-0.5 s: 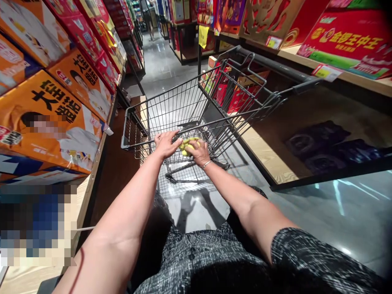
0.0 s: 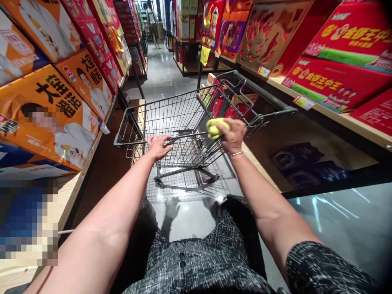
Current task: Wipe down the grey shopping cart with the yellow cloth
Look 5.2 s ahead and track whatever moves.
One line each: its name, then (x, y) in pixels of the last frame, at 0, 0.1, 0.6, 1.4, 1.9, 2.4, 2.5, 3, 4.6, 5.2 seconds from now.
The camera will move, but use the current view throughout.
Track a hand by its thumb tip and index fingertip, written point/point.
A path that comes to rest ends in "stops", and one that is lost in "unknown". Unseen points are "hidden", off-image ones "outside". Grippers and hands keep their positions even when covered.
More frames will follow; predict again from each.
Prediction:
grey wire shopping cart: (190, 131) (189, 130) (188, 133) (187, 130) (186, 132) (186, 131) (186, 132) (183, 132) (179, 134) (177, 136)
yellow cloth: (216, 128) (231, 121) (185, 135) (190, 161) (252, 123) (201, 157) (194, 162) (234, 125) (230, 145) (252, 147)
left hand: (172, 146)/(172, 139) (173, 146)/(173, 139) (170, 147)/(170, 139) (184, 147)/(187, 135) (185, 148)/(187, 135) (185, 148)/(187, 135) (183, 148)/(187, 135) (183, 147)/(188, 135) (202, 152)/(208, 137) (195, 150)/(196, 144)
right hand: (220, 132)/(216, 124) (235, 128)/(232, 117) (194, 138)/(186, 134) (192, 166)/(187, 164) (241, 134)/(238, 124) unknown

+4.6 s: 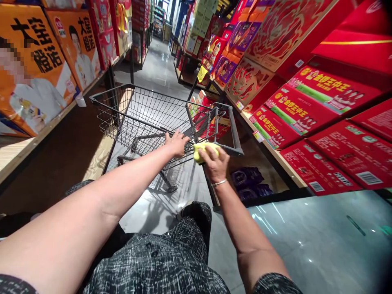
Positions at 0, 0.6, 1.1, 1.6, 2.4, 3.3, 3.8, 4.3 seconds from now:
grey wire shopping cart: (164, 131) (162, 132) (157, 134) (152, 133) (157, 130) (156, 126) (155, 124) (154, 123)
yellow cloth: (205, 152) (220, 155) (189, 137) (216, 125) (207, 131) (227, 129) (142, 136) (210, 129)
left hand: (181, 152)/(189, 141) (175, 148)/(177, 144) (177, 149)/(179, 153) (161, 142)/(168, 137) (146, 127)/(143, 115) (133, 113)/(126, 104) unknown
right hand: (205, 158)/(198, 152) (228, 159)/(218, 148) (196, 129)/(191, 130) (218, 132)/(220, 128) (208, 131)/(212, 127) (227, 140)/(225, 126) (147, 158)/(143, 133) (216, 136)/(211, 127)

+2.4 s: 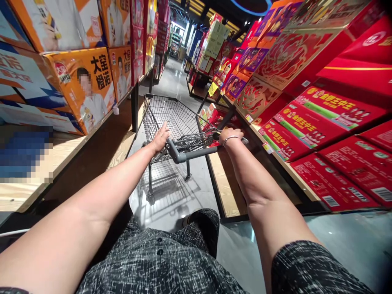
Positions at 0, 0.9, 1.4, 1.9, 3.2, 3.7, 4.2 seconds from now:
grey wire shopping cart: (176, 135) (175, 131) (175, 130) (175, 129) (169, 132) (171, 133) (183, 139)
yellow cloth: (219, 139) (238, 137) (167, 138) (222, 137) (207, 136) (200, 141) (176, 141)
left hand: (169, 132)/(165, 122) (159, 120)/(153, 113) unknown
right hand: (220, 139)/(223, 135) (238, 148)/(236, 135) (168, 157)/(168, 136) (227, 143)/(223, 135) (211, 139)/(208, 138) (209, 149)/(200, 142) (183, 152)/(179, 136)

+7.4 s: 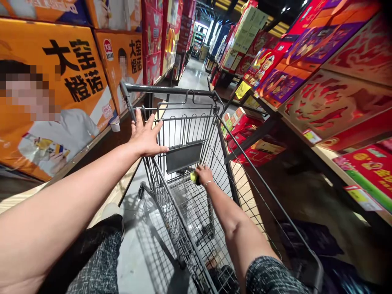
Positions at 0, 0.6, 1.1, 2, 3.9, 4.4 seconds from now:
grey wire shopping cart: (199, 184) (199, 188) (196, 186) (202, 189) (197, 197) (198, 190)
yellow cloth: (195, 176) (208, 152) (192, 182) (171, 196) hidden (172, 210)
left hand: (169, 149)/(162, 121) (168, 150)/(165, 127) (170, 144)/(166, 123) (184, 153)/(183, 140) (184, 149)/(184, 139) (185, 135)/(185, 132)
right hand: (200, 170)/(195, 169) (210, 152)/(208, 151) (192, 191)/(192, 181) (175, 208)/(169, 198) unknown

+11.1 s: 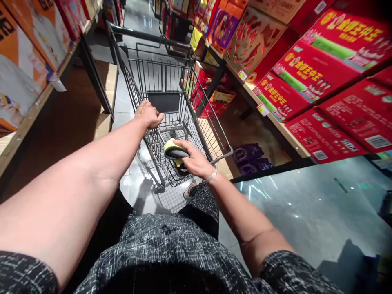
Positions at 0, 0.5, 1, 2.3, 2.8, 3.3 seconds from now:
grey wire shopping cart: (171, 123) (170, 121) (174, 117) (159, 117) (123, 122) (110, 117)
yellow cloth: (175, 151) (179, 169) (194, 153) (164, 113) (94, 126) (111, 134)
left hand: (164, 114)/(158, 119) (167, 116)/(162, 122) (183, 116)/(175, 122) (122, 128)/(117, 116) (67, 120)/(90, 107) outside/(60, 98)
right hand: (183, 159)/(169, 145) (189, 182)/(175, 169) (200, 163)/(194, 152) (172, 121)/(168, 107) (121, 136)/(91, 117) (118, 146)/(104, 146)

